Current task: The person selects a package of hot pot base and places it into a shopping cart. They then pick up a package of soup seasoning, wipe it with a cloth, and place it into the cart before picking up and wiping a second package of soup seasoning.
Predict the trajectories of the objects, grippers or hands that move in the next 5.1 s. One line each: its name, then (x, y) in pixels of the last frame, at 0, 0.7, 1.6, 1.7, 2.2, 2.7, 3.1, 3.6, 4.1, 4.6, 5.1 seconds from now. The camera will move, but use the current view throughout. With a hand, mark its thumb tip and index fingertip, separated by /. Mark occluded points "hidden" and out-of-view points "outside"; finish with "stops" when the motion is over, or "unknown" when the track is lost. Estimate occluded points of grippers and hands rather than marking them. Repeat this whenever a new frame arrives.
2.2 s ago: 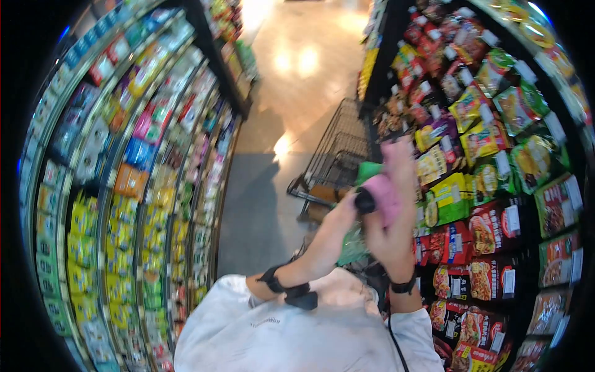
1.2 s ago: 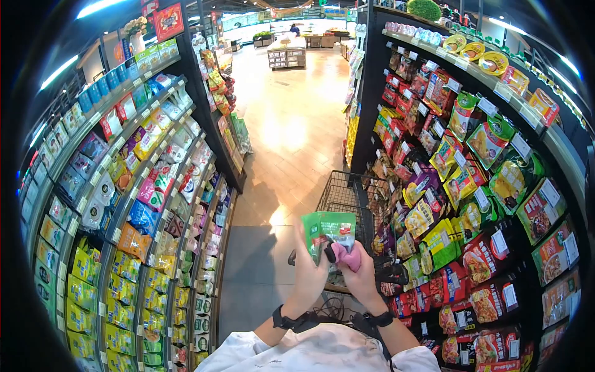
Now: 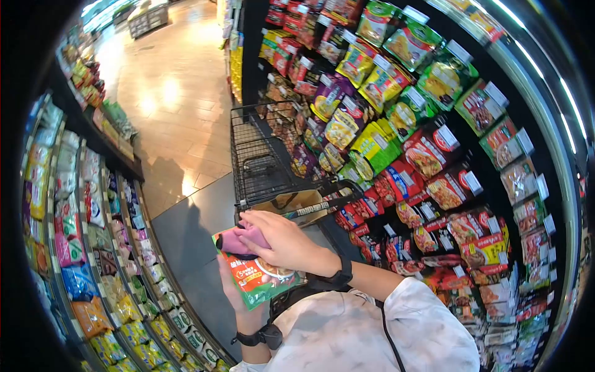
pink and gray cleaning cloth: (240, 242) (368, 244) (421, 197) (414, 185) (382, 174) (380, 167) (402, 174) (407, 184) (410, 202) (417, 195) (426, 194)
green and orange soup seasoning packet: (263, 274) (308, 203) (294, 156) (294, 153) (302, 181) stops
left hand: (215, 257)/(240, 236) (350, 230)/(350, 221) (343, 148)/(331, 145) (331, 142)/(305, 131) (378, 174)/(374, 160) (388, 164)/(380, 151) (405, 183)/(402, 162) (404, 181)/(412, 171) (407, 181)/(411, 178) (420, 175)/(420, 168) (422, 184)/(422, 177)
right hand: (246, 248)/(240, 214) (368, 246)/(360, 230) (423, 194)/(421, 188) (416, 187)/(417, 180) (393, 167)/(379, 177) (389, 176)/(390, 167) (411, 183)/(408, 181) (418, 191)/(420, 184) (423, 205)/(424, 191) (428, 203)/(430, 196) (432, 198)/(435, 186)

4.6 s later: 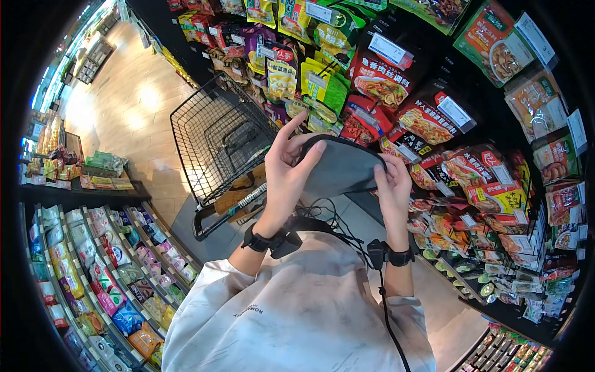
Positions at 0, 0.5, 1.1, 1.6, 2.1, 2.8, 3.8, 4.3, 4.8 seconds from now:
pink and gray cleaning cloth: (340, 167) (347, 169) (346, 184) (320, 159) (299, 154) (494, 75) (497, 73) (493, 67) (498, 66)
green and orange soup seasoning packet: (496, 45) (496, 45) (496, 45) (496, 45) (496, 45) (496, 45) (494, 31) (488, 26) (489, 24)
left hand: (323, 145)/(324, 130) (332, 157)/(333, 143) (339, 173)/(346, 157) (294, 143)/(322, 145) (283, 163)/(294, 148) (297, 132)/(310, 128) (327, 124)/(338, 123) (315, 125)/(326, 124) (318, 126)/(328, 126)
right hand: (373, 166)/(378, 153) (360, 171)/(369, 146) (345, 188)/(342, 172) (322, 187)/(321, 168) (301, 144)/(311, 128) (500, 74)/(503, 73) (502, 73)/(511, 72) (499, 66)/(509, 67) (512, 67)/(510, 64)

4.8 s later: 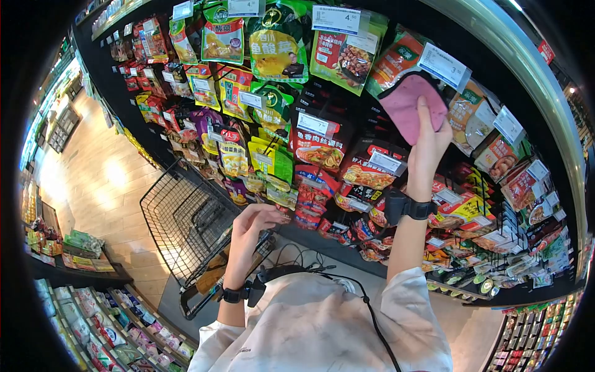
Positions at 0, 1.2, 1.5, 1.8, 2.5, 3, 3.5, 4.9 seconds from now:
pink and gray cleaning cloth: (413, 106) (222, 181) (205, 203) (236, 184) (269, 216) (214, 210) (182, 234) (189, 235)
green and orange soup seasoning packet: (400, 65) (236, 216) (232, 239) (219, 199) (256, 193) (245, 229) (180, 234) (170, 234)
left hand: (265, 212)/(274, 209) (230, 233)/(218, 200) (210, 235)/(213, 207) (208, 220)/(200, 197) (230, 204)/(254, 181) (218, 222)/(241, 211) (156, 245)/(165, 228) (143, 242)/(149, 229)
right hand: (426, 102)/(424, 98) (225, 207)/(218, 174) (216, 227)/(195, 198) (246, 203)/(230, 189) (268, 253)/(261, 212) (224, 236)/(213, 208) (190, 249)/(174, 218) (181, 243)/(189, 221)

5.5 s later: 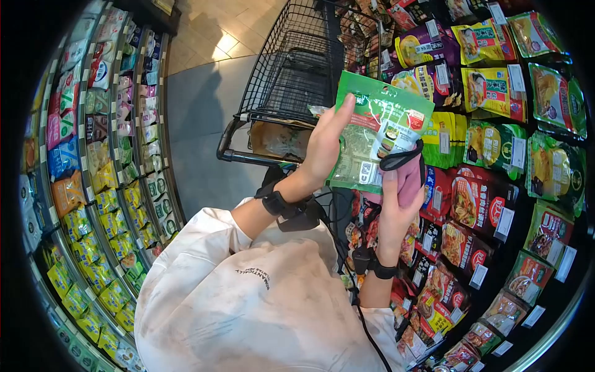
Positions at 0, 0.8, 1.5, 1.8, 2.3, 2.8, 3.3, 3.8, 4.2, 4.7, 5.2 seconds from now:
pink and gray cleaning cloth: (402, 173) (448, 248) (513, 289) (515, 297) (464, 285) (494, 272) (492, 264) (472, 258) (461, 246) (444, 206) (378, 156)
green and orange soup seasoning packet: (379, 133) (352, 74) (327, 83) stops
green and orange soup seasoning packet: (527, 276) (527, 276) (527, 276) (533, 285) (477, 228) (461, 227) (451, 211) (466, 198) (448, 180) (411, 160) (364, 114)
left hand: (352, 102)/(368, 105) (399, 128)/(390, 99) (447, 205)/(451, 183) (450, 213)/(454, 192) (471, 262)/(484, 242) (458, 271)/(483, 249) (480, 241)/(488, 231) (488, 250)/(499, 221) (479, 229)/(484, 220) (453, 202)/(458, 182) (354, 105)/(359, 92)
right hand: (390, 172)/(413, 159) (464, 251)/(462, 242) (516, 294)/(516, 293) (516, 300)/(516, 299) (472, 286)/(479, 275) (480, 274)/(504, 265) (467, 271)/(498, 262) (476, 258)/(478, 242) (449, 254)/(479, 233) (435, 209)/(451, 187) (376, 148)/(376, 143)

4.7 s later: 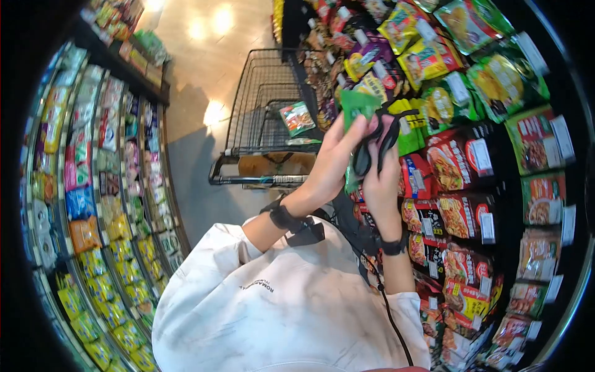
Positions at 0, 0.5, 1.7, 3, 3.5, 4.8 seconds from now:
pink and gray cleaning cloth: (377, 141) (317, 134) (463, 208) (538, 230) (521, 260) (456, 165)
green and orange soup seasoning packet: (356, 135) (324, 125) (271, 131) stops
green and orange soup seasoning packet: (543, 198) (543, 198) (543, 198) (552, 210) (532, 212) (398, 168)
left hand: (359, 118)/(368, 110) (279, 98)/(285, 92) (350, 123)/(339, 106) (406, 159)/(403, 142) (432, 159)/(433, 161) (401, 130)/(406, 127)
right hand: (369, 146)/(375, 124) (312, 127)/(315, 127) (467, 205)/(467, 203) (542, 228)/(543, 231) (530, 255)/(531, 249) (426, 175)/(465, 150)

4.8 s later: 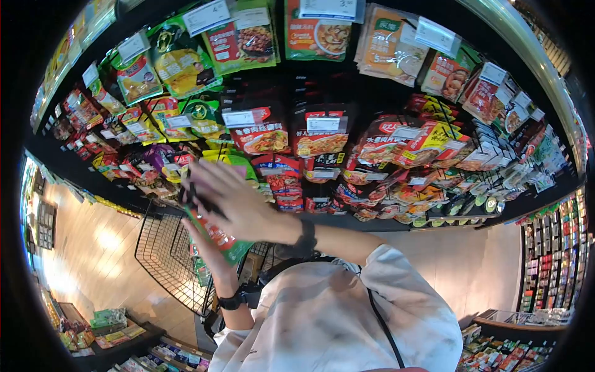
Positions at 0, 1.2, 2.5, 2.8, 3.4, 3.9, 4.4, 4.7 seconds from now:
pink and gray cleaning cloth: (206, 191) (239, 206) (183, 247) (189, 246) (164, 244) (208, 240) (241, 162) (319, 54)
green and orange soup seasoning packet: (221, 223) (222, 181) (140, 289) (135, 299) (138, 295) (148, 273) hidden hidden
left hand: (179, 225)/(188, 205) (192, 215)/(211, 184) (140, 282)/(140, 270) (135, 296)/(136, 281) (138, 285)/(151, 273) (159, 273)/(156, 264) (188, 241)/(176, 233) (197, 233)/(191, 222)
right hand: (210, 223)/(187, 187) (237, 223)/(230, 182) (181, 261)/(175, 238) (189, 265)/(183, 233) (163, 256)/(162, 236) (194, 229)/(198, 222) (240, 167)/(246, 156) (320, 56)/(326, 57)

